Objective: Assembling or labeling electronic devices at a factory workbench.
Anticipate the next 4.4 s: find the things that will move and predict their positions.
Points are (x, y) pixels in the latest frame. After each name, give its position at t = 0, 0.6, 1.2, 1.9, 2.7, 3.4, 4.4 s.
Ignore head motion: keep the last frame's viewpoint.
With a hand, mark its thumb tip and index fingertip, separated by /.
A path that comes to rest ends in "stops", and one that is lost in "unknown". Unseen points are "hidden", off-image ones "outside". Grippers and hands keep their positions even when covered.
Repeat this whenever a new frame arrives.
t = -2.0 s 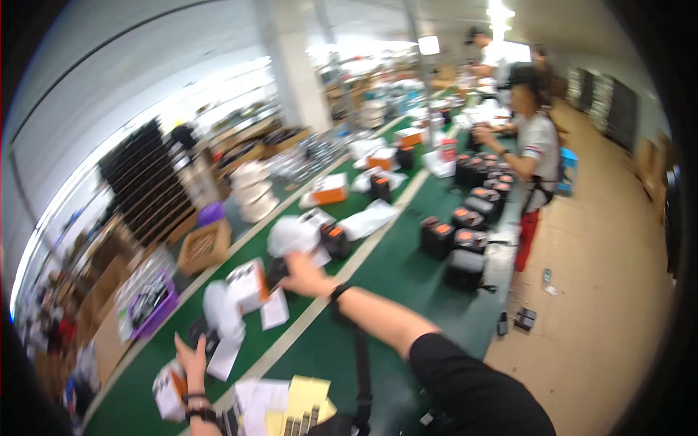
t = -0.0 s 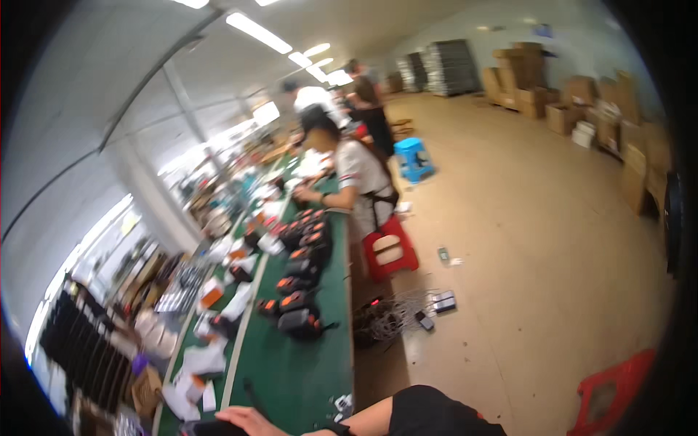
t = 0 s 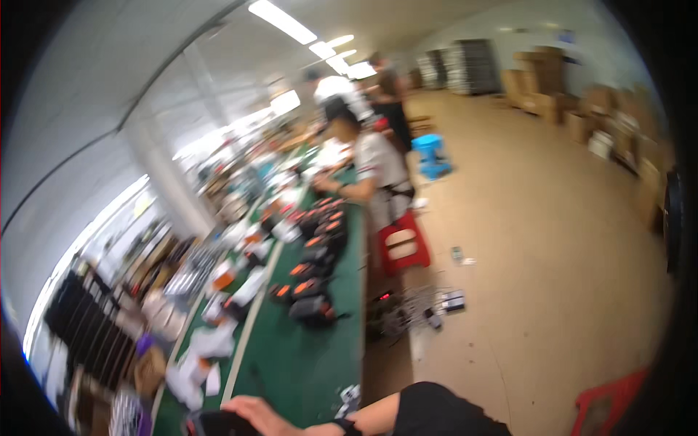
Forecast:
black portable speaker with orange buttons: (218, 425) outside outside outside outside outside (158, 396)
right hand: outside/(226, 410) outside outside outside outside outside outside/(179, 427)

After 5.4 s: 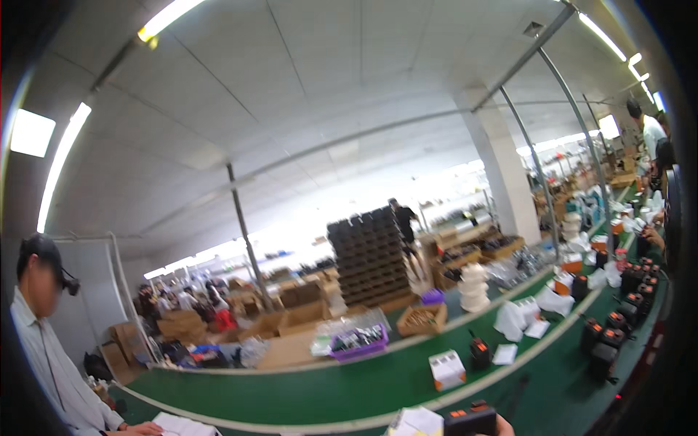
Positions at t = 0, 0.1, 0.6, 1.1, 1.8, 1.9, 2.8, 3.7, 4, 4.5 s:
black portable speaker with orange buttons: (471, 423) (475, 416) (454, 434) outside outside outside outside (421, 431) (415, 421) (431, 373)
left hand: outside/(391, 402) outside/(408, 395) outside/(441, 433) outside outside/(382, 429) outside/(382, 428) (378, 425)/(404, 426) outside/(412, 425) (368, 429)/(367, 414) outside/(336, 415)
right hand: outside/(474, 414) (479, 434)/(479, 409) outside/(470, 420) outside outside/(423, 433) outside/(421, 432) outside/(439, 411) outside/(458, 401) (427, 421)/(431, 406) (432, 383)/(442, 368)

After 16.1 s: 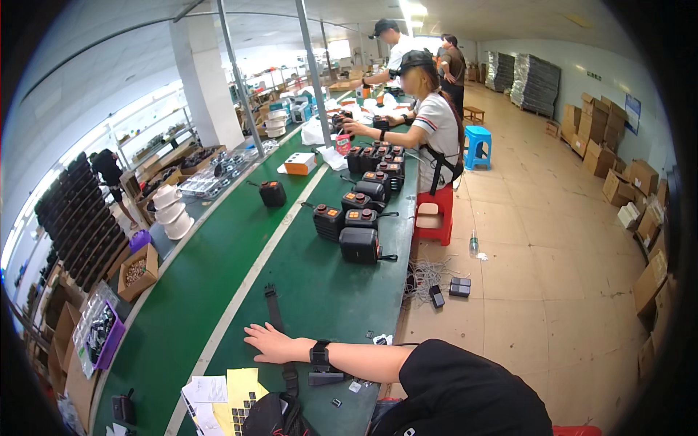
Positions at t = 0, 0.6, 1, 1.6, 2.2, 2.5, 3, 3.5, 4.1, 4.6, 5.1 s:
black portable speaker with orange buttons: (123, 409) (123, 409) (123, 409) (123, 409) (123, 409) (123, 409) (117, 377) hidden outside outside outside

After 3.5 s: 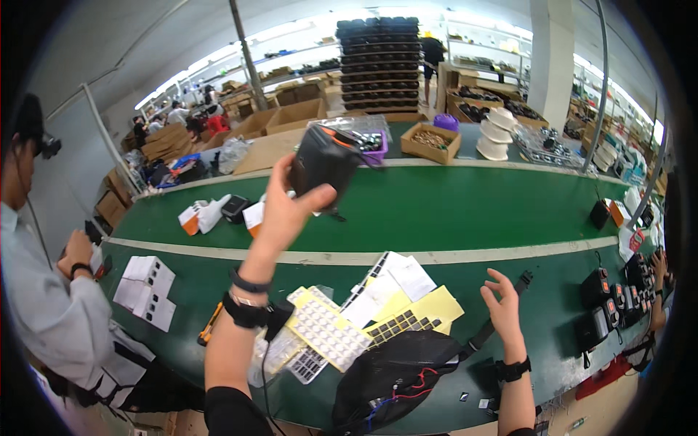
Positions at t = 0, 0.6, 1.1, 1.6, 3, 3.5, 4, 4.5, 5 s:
black portable speaker with orange buttons: (324, 167) (451, 384) (411, 405) (417, 396) (442, 371) (448, 328) (447, 218) (419, 238) (419, 238)
left hand: (335, 192)/(302, 159) (406, 413)/(393, 325) (389, 426)/(397, 361) (388, 373)/(393, 326) (370, 351)/(405, 307) (333, 332)/(310, 268) (281, 365)/(257, 274) outside (113, 422)/outside
right hand: (483, 292)/(490, 272) (424, 407)/(460, 337) (418, 423)/(431, 369) (450, 375)/(427, 339) (404, 386)/(482, 317) (425, 287)/(443, 264) (453, 239)/(473, 212) (482, 291)/(488, 266) (493, 283)/(494, 263)

